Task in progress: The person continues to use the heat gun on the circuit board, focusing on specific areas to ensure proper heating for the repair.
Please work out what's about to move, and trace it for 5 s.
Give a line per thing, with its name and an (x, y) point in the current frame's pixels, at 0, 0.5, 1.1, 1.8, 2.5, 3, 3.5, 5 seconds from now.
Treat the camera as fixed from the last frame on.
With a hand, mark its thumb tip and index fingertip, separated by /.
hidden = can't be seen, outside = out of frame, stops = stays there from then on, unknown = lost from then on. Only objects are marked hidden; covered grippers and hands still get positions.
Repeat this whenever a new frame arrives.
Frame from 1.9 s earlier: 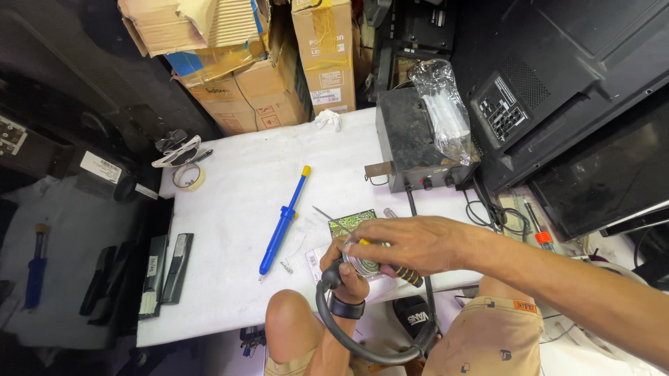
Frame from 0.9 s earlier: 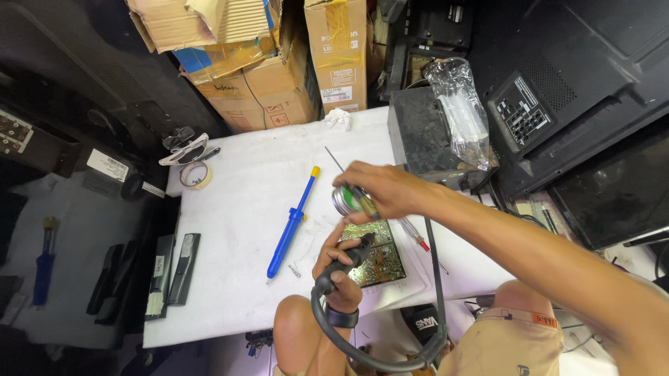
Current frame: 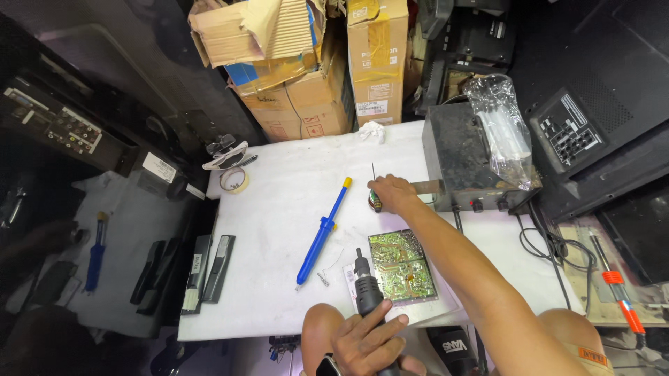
black hot air gun with hose: (368, 295) (383, 292) outside outside (429, 354) (396, 282) (428, 273) (402, 281)
black and yellow screwdriver: (376, 198) (429, 280) outside outside outside outside outside (451, 279)
left hand: (427, 365)/(400, 341) (427, 360)/(422, 346) (396, 321)/(403, 303) (397, 353)/(401, 334) (384, 362)/(376, 346) (420, 314)/(414, 295) (423, 270)/(432, 256) (372, 298)/(397, 289)
right hand: (385, 203)/(373, 187) (402, 273)/(396, 279) outside/(420, 370) outside outside/(416, 369) outside/(426, 363) (500, 338)/(503, 312) (445, 276)/(430, 259)

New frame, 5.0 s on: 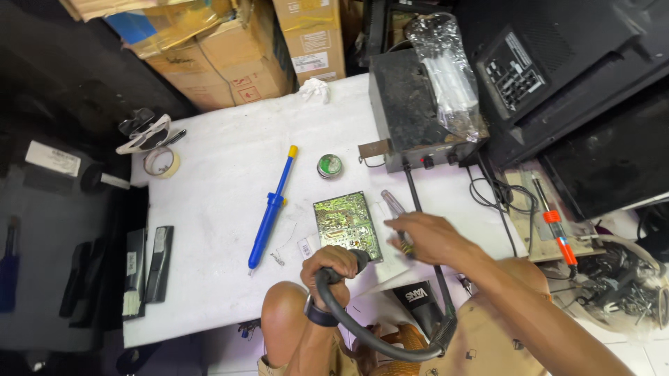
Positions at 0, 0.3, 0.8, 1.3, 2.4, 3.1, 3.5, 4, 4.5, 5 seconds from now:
black hot air gun with hose: (349, 263) (354, 261) (358, 258) (354, 255) (360, 259) (373, 262) (373, 267) (358, 262) (355, 262) (360, 268)
black and yellow screwdriver: (405, 244) (390, 208) (324, 174) (320, 169) (327, 173) (424, 193) (374, 184) (361, 178) (382, 181) (392, 191)
left hand: (316, 289)/(346, 270) (342, 297)/(355, 269) (348, 301)/(355, 276) (342, 310)/(355, 278) (350, 311)/(358, 279) (335, 303)/(355, 266) (347, 323)/(362, 283) (345, 340)/(359, 288) (339, 333)/(353, 285) (343, 334)/(355, 286)
right hand: (398, 242)/(383, 226) (364, 202)/(361, 190) (320, 180)/(324, 155) (328, 179)/(324, 159) (344, 169)/(349, 170) (408, 192)/(403, 192) (364, 186)/(360, 181) (350, 179)/(351, 177) (364, 182)/(364, 178) (377, 191)/(377, 187)

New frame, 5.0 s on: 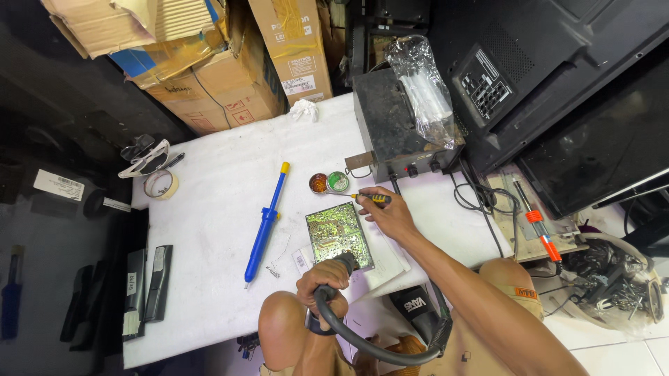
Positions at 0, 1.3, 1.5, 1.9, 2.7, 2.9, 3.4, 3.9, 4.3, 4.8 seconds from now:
black hot air gun with hose: (341, 266) (339, 268) (355, 268) (358, 275) (358, 268) stops
black and yellow screwdriver: (373, 197) (432, 246) (444, 263) (432, 264) (425, 259) stops
right hand: (358, 198)/(359, 194) (418, 247)/(412, 238) (428, 261)/(425, 250) (417, 268)/(416, 255) (408, 264)/(407, 252) stops

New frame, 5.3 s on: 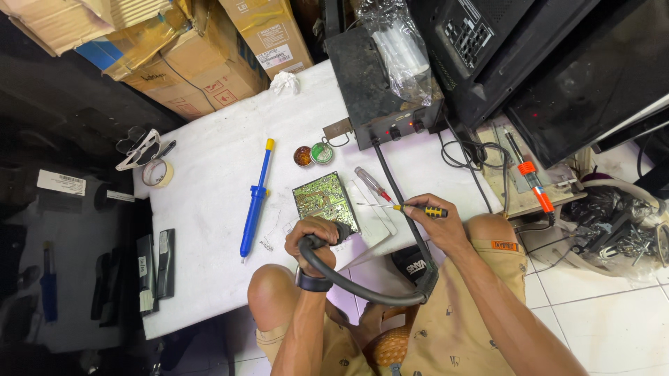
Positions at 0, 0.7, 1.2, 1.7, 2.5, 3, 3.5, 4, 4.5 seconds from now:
black and yellow screwdriver: (422, 210) (415, 220) stops
left hand: (296, 264)/(324, 240) (307, 250)/(324, 238) (305, 258)/(326, 240) (303, 257)/(325, 239) (301, 252)/(325, 237) (302, 251)/(324, 236) (302, 248)/(325, 237) (303, 254)/(325, 238) (307, 261)/(326, 240)
right hand: (402, 210)/(404, 202) (398, 222)/(398, 215) stops

